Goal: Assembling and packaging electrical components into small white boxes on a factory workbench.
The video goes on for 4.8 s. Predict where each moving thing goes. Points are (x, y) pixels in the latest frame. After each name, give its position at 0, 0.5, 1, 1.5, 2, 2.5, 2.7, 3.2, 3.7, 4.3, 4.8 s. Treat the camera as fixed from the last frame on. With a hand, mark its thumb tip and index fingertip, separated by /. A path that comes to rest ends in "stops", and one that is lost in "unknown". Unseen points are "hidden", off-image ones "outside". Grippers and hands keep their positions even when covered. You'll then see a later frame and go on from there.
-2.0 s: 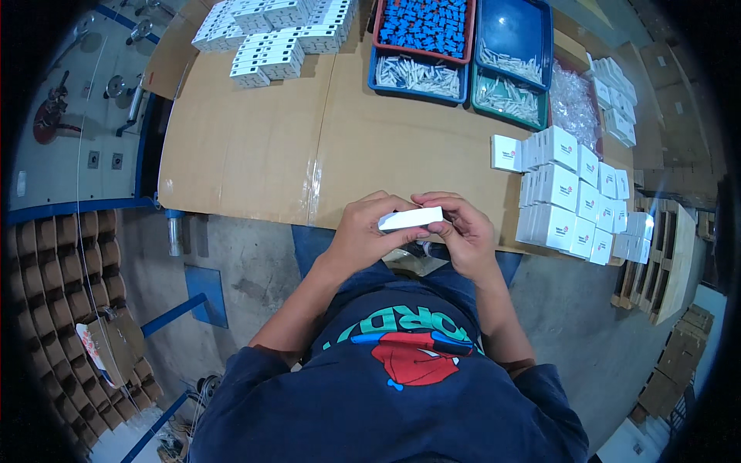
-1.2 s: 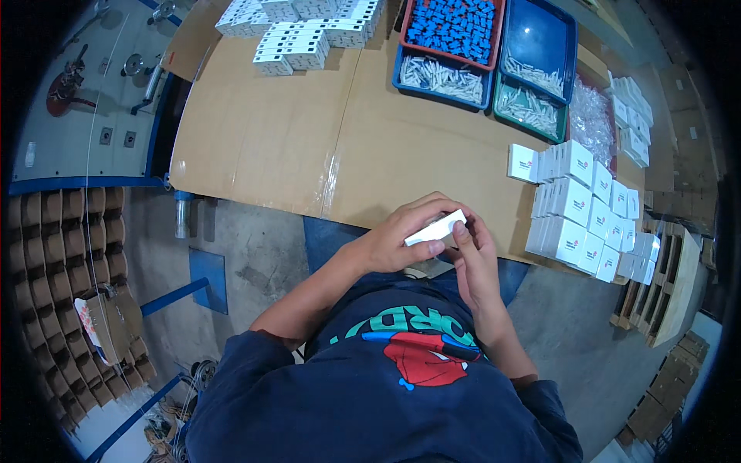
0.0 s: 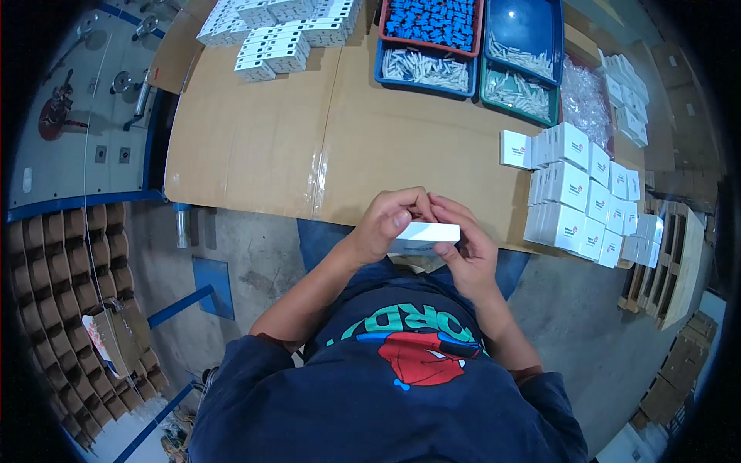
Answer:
white plastic socket box: (424, 237) (410, 204) (436, 207) (428, 196) (420, 198) (422, 206) (417, 189) (356, 84) (334, 47) (327, 43) (324, 42)
left hand: (401, 211)/(431, 219) (418, 207)/(412, 193) (424, 225)/(429, 198) (416, 209)/(415, 185) (401, 182)/(408, 168) (388, 178)/(418, 196) (356, 170)/(356, 168) (317, 165)/(304, 156) stops
right hand: (431, 245)/(437, 206) (431, 234)/(433, 200) (440, 224)/(443, 195) (440, 215)/(442, 188) (436, 222)/(444, 172) (425, 220)/(426, 189) (427, 193)/(432, 173) (382, 95)/(387, 79) (355, 52)/(363, 42) (345, 48)/(358, 42) (372, 120)/(373, 116)

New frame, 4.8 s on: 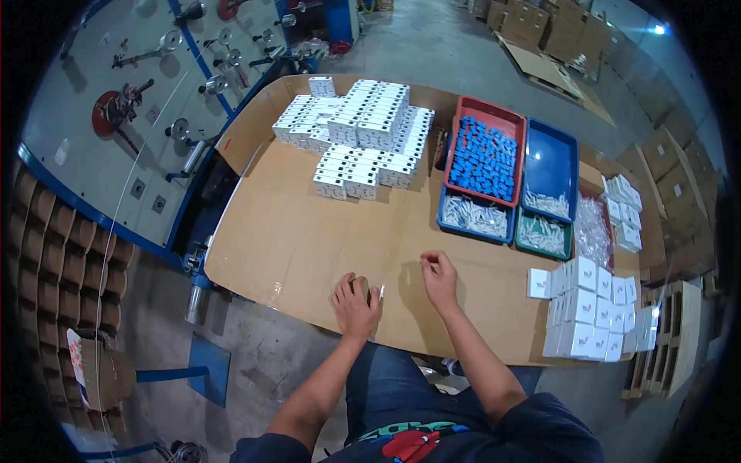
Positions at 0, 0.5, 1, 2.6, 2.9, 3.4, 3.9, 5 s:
white plastic socket box base: (537, 285) (537, 285) (537, 285) (479, 337) (481, 331) (479, 335) (481, 339) (474, 352)
white square lid with logo: (540, 284) (540, 284) (540, 284) (483, 336) (485, 332) (484, 336) (486, 340) (482, 352)
left hand: (374, 290)/(361, 278) (360, 284)/(351, 276) (398, 360)/(396, 339) (492, 326)/(499, 332) (493, 330)/(499, 332) (488, 336)/(494, 332) (488, 340)/(497, 336) (490, 365)/(489, 322)
right hand: (426, 257)/(427, 253) (471, 334)/(472, 328) (498, 310)/(506, 300) (489, 348)/(494, 323) (487, 356)/(493, 325) (487, 362)/(494, 329) (491, 369)/(495, 335) (488, 357)/(493, 326)

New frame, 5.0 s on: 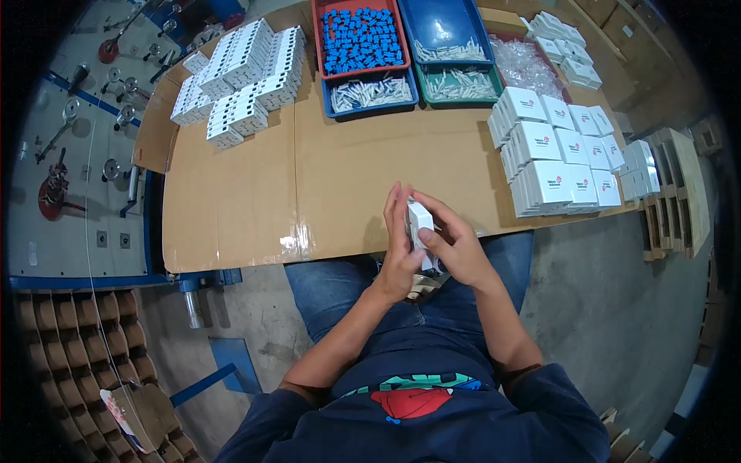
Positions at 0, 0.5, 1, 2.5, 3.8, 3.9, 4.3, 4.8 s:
white plastic socket box base: (417, 235) (418, 216) (420, 222) (419, 222) (396, 233) (391, 235) (385, 238) (392, 235)
white square lid with logo: (425, 231) (424, 214) (426, 221) (425, 220) (403, 230) (400, 231) (390, 235) (398, 228)
left hand: (426, 242)/(406, 190) (412, 210)/(422, 204) (412, 220)/(423, 205) (411, 227)/(427, 219) (358, 207)/(408, 202) (362, 211)/(408, 204) (361, 209)/(407, 210) (360, 203)/(405, 209)
right hand: (418, 233)/(414, 193) (414, 251)/(410, 200) (417, 256)/(408, 207) (425, 250)/(410, 213) (395, 268)/(396, 213) (393, 266)/(394, 213) (384, 255)/(382, 218) (397, 259)/(401, 208)

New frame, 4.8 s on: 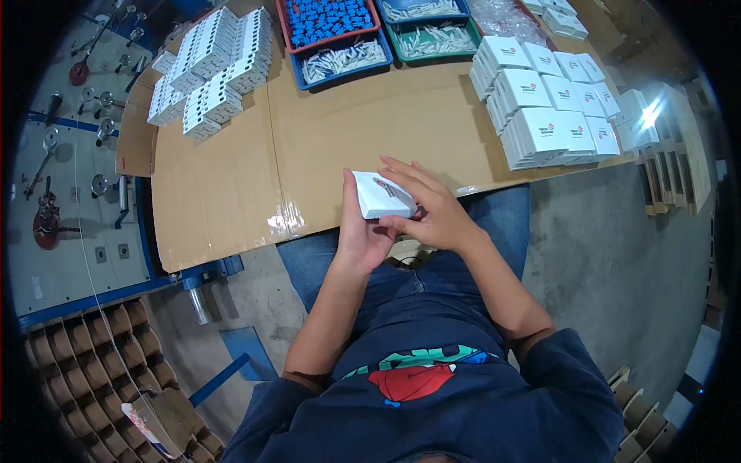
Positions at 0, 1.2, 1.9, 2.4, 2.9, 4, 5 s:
white plastic socket box base: (380, 201) (392, 188) (391, 194) (390, 191) (375, 200) (394, 204) (388, 201)
white square lid with logo: (386, 193) (397, 185) (397, 191) (396, 187) (382, 192) (401, 201) (398, 198)
left hand: (340, 172)/(389, 172) (391, 183)/(398, 167) (387, 195)/(393, 172) (389, 193)/(394, 169) (351, 181)/(386, 170) (376, 183)/(409, 177) (375, 185)/(402, 176)
right hand: (385, 225)/(382, 171) (392, 229)/(384, 170) (400, 225)/(382, 179) (400, 218)/(382, 178) (434, 177)/(431, 152) (387, 251)/(384, 177) (405, 230)/(385, 170)

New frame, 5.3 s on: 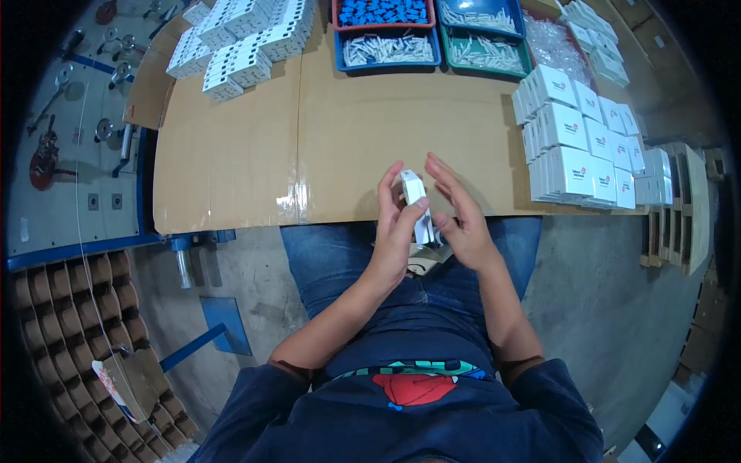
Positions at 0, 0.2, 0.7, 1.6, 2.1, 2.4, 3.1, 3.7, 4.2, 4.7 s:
left hand: (420, 197)/(404, 164) (417, 197)/(404, 163) (413, 188)/(436, 193) (413, 199)/(436, 197) (384, 179)/(428, 184) (375, 180)/(428, 185) (395, 182)/(438, 187) (396, 185)/(433, 186) (394, 181)/(420, 172) (409, 190)/(440, 193)
right hand: (429, 216)/(432, 163) (414, 231)/(418, 172) (414, 226)/(415, 182) (428, 220)/(415, 192) (427, 235)/(428, 175) (414, 246)/(416, 184) (411, 262)/(418, 180) (429, 255)/(419, 178) (413, 244)/(423, 171) (421, 244)/(424, 179)

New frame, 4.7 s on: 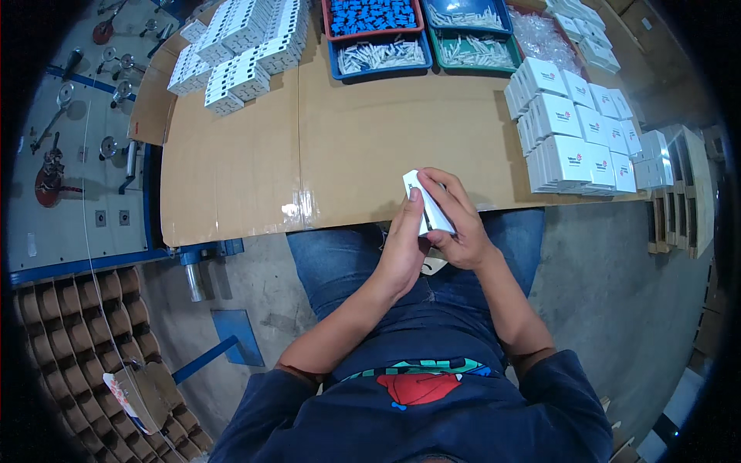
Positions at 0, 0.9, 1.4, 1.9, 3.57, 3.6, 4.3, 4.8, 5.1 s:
white plastic socket box base: (419, 205) (410, 205) (412, 216) (429, 215) (388, 163) stops
white square lid with logo: (434, 205) (421, 195) (432, 211) (462, 189) (443, 161) stops
left hand: (407, 189)/(438, 190) (394, 180)/(423, 179) (396, 186)/(439, 189) (401, 193)/(442, 182) (403, 185)/(365, 147) (403, 185)/(364, 147) (381, 183)/(344, 152) (344, 148)/(328, 136) (339, 150)/(323, 139)
right hand: (422, 240)/(420, 177) (432, 241)/(424, 166) (417, 253)/(417, 176) (475, 223)/(441, 158) (446, 182)/(448, 156) (446, 181)/(448, 156) (451, 175)/(453, 152) (462, 178)/(460, 164) (533, 100)/(525, 91)

